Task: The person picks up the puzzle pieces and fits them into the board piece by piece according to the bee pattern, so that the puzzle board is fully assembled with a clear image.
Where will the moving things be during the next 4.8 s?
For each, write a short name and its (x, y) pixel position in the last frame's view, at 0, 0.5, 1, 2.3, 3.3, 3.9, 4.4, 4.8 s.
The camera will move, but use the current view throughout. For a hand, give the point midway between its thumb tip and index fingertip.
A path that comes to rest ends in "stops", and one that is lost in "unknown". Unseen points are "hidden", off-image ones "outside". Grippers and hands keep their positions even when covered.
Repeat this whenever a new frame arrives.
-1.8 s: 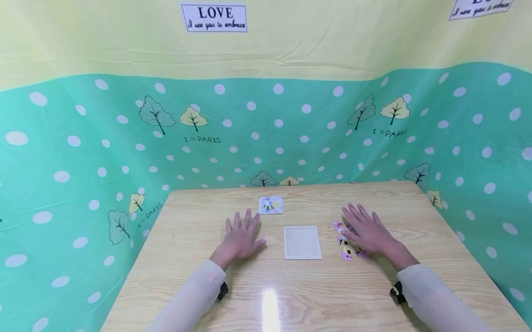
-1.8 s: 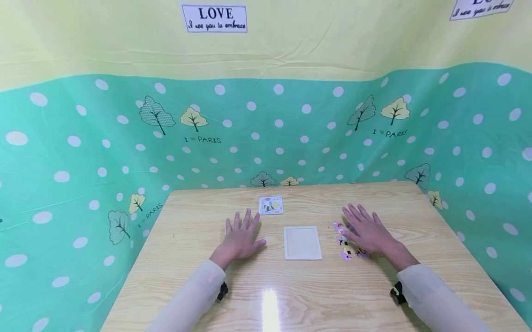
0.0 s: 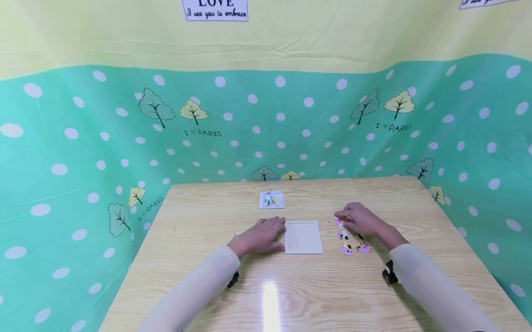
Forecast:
pink corner puzzle piece with red flower: (339, 222) (338, 222) (338, 222) (309, 226) (290, 228) stops
right hand: (337, 221) (336, 221) (336, 221) (306, 224) (289, 228) (289, 229) (301, 222) (321, 220)

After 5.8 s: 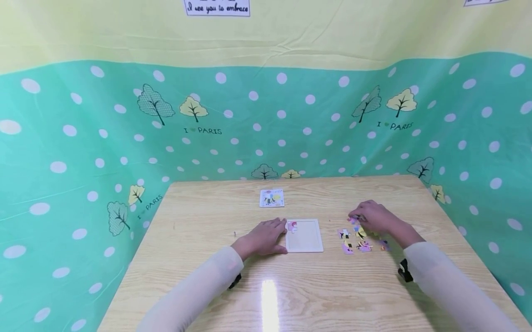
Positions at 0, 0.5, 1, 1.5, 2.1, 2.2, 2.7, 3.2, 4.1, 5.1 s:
pink edge puzzle piece with small flowers: (353, 220) (352, 220) (344, 218) (333, 219) (316, 222) (313, 223) (303, 226) stops
right hand: (353, 221) (352, 220) (343, 219) (331, 219) (315, 222) (312, 224) (301, 227) (298, 228) (304, 221) (339, 213)

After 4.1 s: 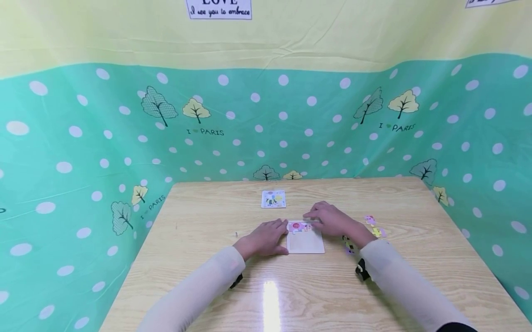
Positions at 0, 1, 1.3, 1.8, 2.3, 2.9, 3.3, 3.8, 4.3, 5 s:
pink corner puzzle piece with dark specks: (370, 219) (370, 219) (370, 219) (370, 219) (369, 221) (367, 219) (357, 219) (345, 218) (332, 222) (316, 227)
right hand: (305, 222) (340, 214) (350, 214) (364, 217) (367, 220) (365, 219) (356, 219) (343, 219) (329, 221) (313, 228)

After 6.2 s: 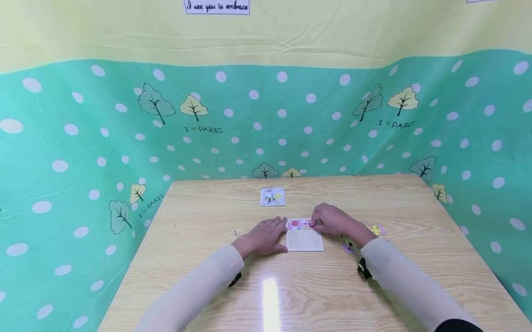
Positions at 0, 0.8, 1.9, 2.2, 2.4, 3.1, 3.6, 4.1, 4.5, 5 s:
puzzle piece with bee tail and white wing: (345, 234) (345, 234) (345, 234) (345, 234) (344, 234) (336, 231) (323, 229) (314, 230) (305, 231) (297, 234)
right hand: (311, 229) (320, 225) (342, 232) (341, 234) (341, 234) (334, 232) (319, 230) (310, 231) (301, 230) (293, 234)

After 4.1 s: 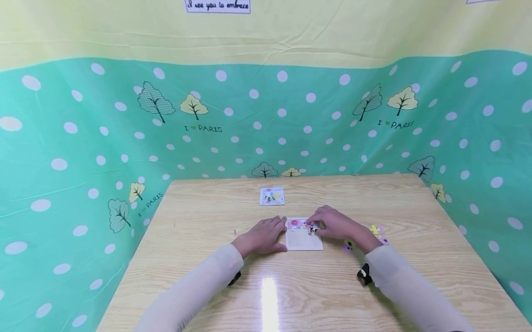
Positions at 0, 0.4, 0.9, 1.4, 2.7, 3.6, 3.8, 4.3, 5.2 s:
puzzle piece with bee tail and white wing: (313, 230) (304, 231) (296, 233) stops
right hand: (310, 230) (301, 230) (293, 233) (291, 235) (293, 235) (302, 227) (305, 228) (318, 226) (341, 225)

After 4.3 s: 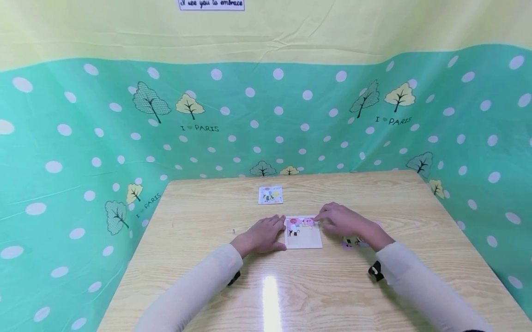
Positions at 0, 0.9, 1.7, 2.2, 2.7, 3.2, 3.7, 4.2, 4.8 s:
puzzle piece with yellow and black bee body: hidden hidden (359, 229) (359, 229) (357, 227) (347, 223) (332, 223) (317, 228) (306, 231)
right hand: (317, 225) (339, 223) (357, 228) (356, 229) (354, 228) (345, 224) (330, 224) (316, 227) (304, 231)

